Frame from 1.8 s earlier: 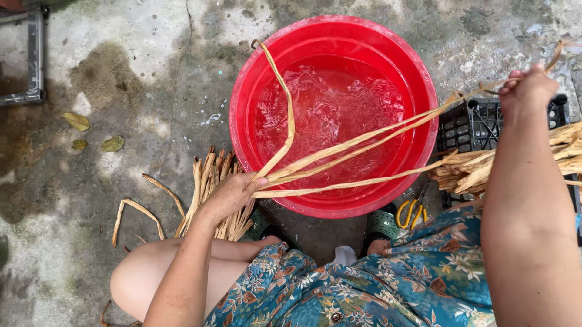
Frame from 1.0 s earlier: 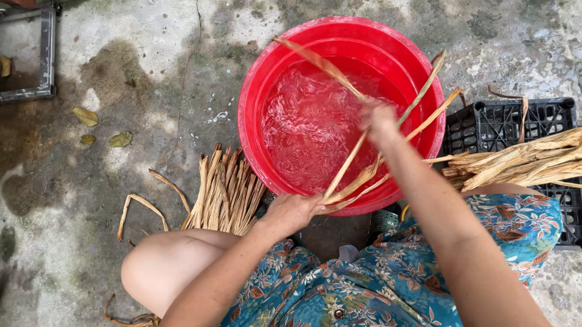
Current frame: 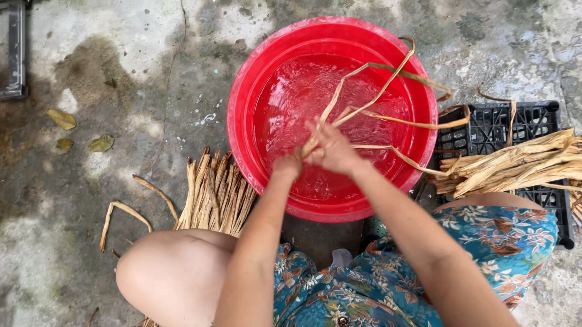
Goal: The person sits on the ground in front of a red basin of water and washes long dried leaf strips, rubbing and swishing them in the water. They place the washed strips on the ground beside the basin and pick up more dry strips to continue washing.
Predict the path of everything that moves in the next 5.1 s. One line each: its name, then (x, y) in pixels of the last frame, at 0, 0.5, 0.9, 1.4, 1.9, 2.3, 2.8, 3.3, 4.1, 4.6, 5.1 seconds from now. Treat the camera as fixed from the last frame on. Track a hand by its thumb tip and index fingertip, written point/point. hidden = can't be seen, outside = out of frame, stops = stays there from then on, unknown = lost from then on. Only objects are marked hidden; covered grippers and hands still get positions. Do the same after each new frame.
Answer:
bunch of long tan dried leaf strips: (341, 120) (350, 158) (352, 143) (327, 180) (312, 182) (334, 185) (314, 173) (335, 173) (333, 182) (340, 184) (326, 176)
left hand: (298, 154)/(296, 153) (292, 173)/(293, 174) (288, 123)/(295, 92) (322, 155)/(317, 165) (313, 149)/(317, 155) (331, 172)/(335, 180) (314, 157)/(317, 170) (331, 178)/(330, 180) (329, 181)/(329, 193) (339, 188)/(339, 196) (329, 178)/(328, 182)
right hand: (309, 161)/(306, 121) (337, 171)/(331, 154) (327, 139)/(332, 146) (307, 177)/(310, 174) (312, 135)/(314, 146) (355, 121)/(349, 125) (306, 140)/(311, 143) (378, 110)/(377, 112) (369, 111)/(359, 113) (352, 128)/(346, 128) (333, 127)/(326, 126)

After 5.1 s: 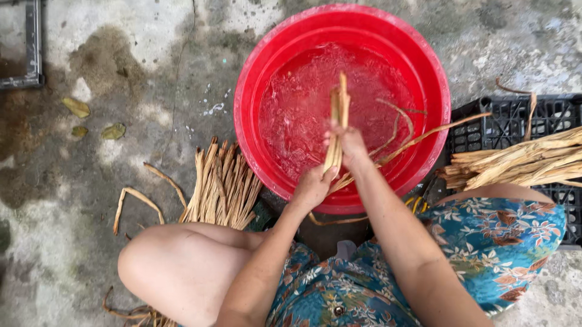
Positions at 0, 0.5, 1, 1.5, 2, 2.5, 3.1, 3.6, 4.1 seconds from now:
bunch of long tan dried leaf strips: (332, 168) (332, 177) (324, 172) (325, 163) (320, 166) (325, 167) (311, 148) (313, 80) (303, 64)
left hand: (335, 170)/(334, 174) (341, 157)/(337, 138) (331, 139)/(339, 133) (334, 149)/(339, 145) (330, 147)/(326, 131) (336, 148)/(341, 153) (331, 133)/(330, 130) (280, 88)/(284, 83) (308, 140)/(300, 108)
right hand: (340, 118)/(334, 117) (356, 95)/(341, 93) (340, 108)/(340, 89) (361, 97)/(362, 96) (342, 114)/(342, 103) (330, 117)/(327, 116) (342, 122)/(353, 73) (395, 91)/(393, 88) (360, 143)/(359, 123)

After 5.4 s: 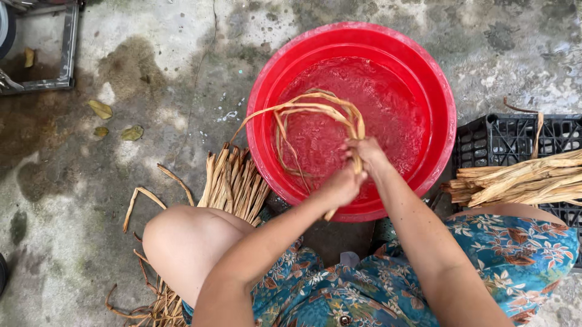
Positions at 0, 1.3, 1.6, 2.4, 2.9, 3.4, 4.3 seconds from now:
bunch of long tan dried leaf strips: (318, 102) (326, 120) (334, 67) (322, 74) (318, 80) (306, 87) (340, 95)
left hand: (363, 168)/(356, 170) (219, 142)/(224, 148) (293, 153)/(291, 131) (317, 143)/(323, 147) (320, 155)/(324, 164) (311, 144)/(311, 148) (270, 98)/(272, 98)
right hand: (347, 134)/(345, 135) (440, 100)/(425, 98) (329, 144)/(336, 132) (316, 147)/(319, 149) (309, 178)/(307, 183) (304, 183)/(305, 187) (454, 114)/(443, 121)

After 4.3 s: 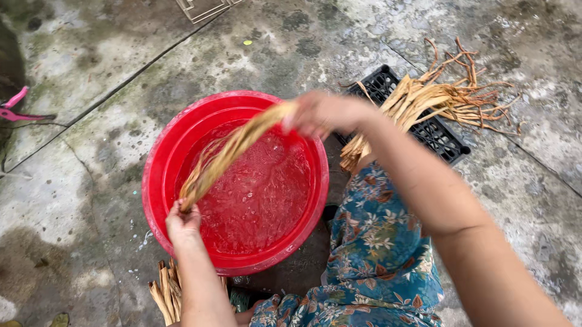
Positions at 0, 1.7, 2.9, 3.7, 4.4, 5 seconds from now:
bunch of long tan dried leaf strips: hidden hidden outside (94, 282) (219, 183) (206, 169)
left hand: (175, 196)/(178, 195) outside outside (76, 224)/(75, 215) (229, 191)/(223, 176) (229, 195)/(219, 182)
right hand: (296, 125)/(294, 133) (341, 96)/(358, 95) (304, 122)/(302, 115) (256, 128)/(249, 110) (258, 147)/(252, 138) (265, 169)/(274, 149)

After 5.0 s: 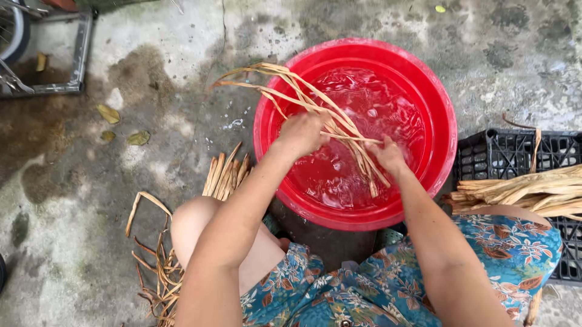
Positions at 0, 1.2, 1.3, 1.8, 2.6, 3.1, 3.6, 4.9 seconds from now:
bunch of long tan dried leaf strips: (318, 104) (317, 131) (318, 125) (314, 140) (323, 131) (327, 130) (336, 136) (345, 145)
left hand: (324, 141)/(323, 123) (331, 151)/(341, 154) (324, 148)/(336, 147) (322, 149)/(337, 153) (343, 168)/(344, 169) (340, 152)/(351, 155) (341, 141)/(354, 149) (349, 139)/(364, 144)
right hand: (364, 141)/(383, 130) (336, 160)/(334, 161) (323, 164)/(331, 151) (318, 163)/(329, 150) (373, 145)/(377, 149) (345, 157)/(344, 149) (345, 150)/(351, 141) (355, 141)/(357, 139)

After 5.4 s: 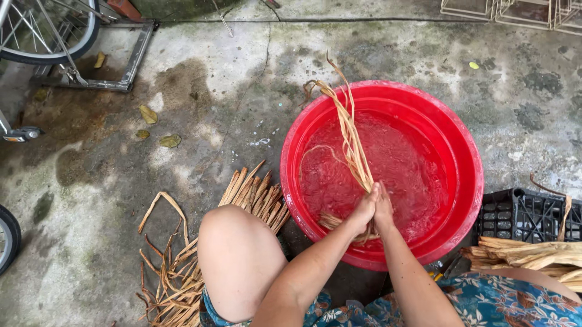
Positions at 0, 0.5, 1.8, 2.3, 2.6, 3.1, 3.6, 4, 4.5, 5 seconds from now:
bunch of long tan dried leaf strips: (367, 183) (374, 202) (360, 221) (361, 240) (346, 230) (345, 232) (356, 244) (375, 212) (369, 236) (374, 250)
left hand: (379, 178)/(384, 183) (378, 241)/(378, 231) (376, 200)/(376, 205) (370, 194)/(373, 204) (362, 179)/(374, 182) (363, 183)/(374, 189) (385, 216)/(390, 221) (348, 156)/(318, 142) (330, 169)/(314, 159) (346, 199)/(350, 200)
right hand: (376, 180)/(379, 175) (360, 195)/(377, 186) (387, 178)/(386, 184) (377, 189)/(380, 186) (357, 183)/(369, 178) (378, 187)/(368, 191) (360, 197)/(356, 189) (448, 163)/(455, 162) (344, 222)/(350, 217) (369, 183)/(378, 185)

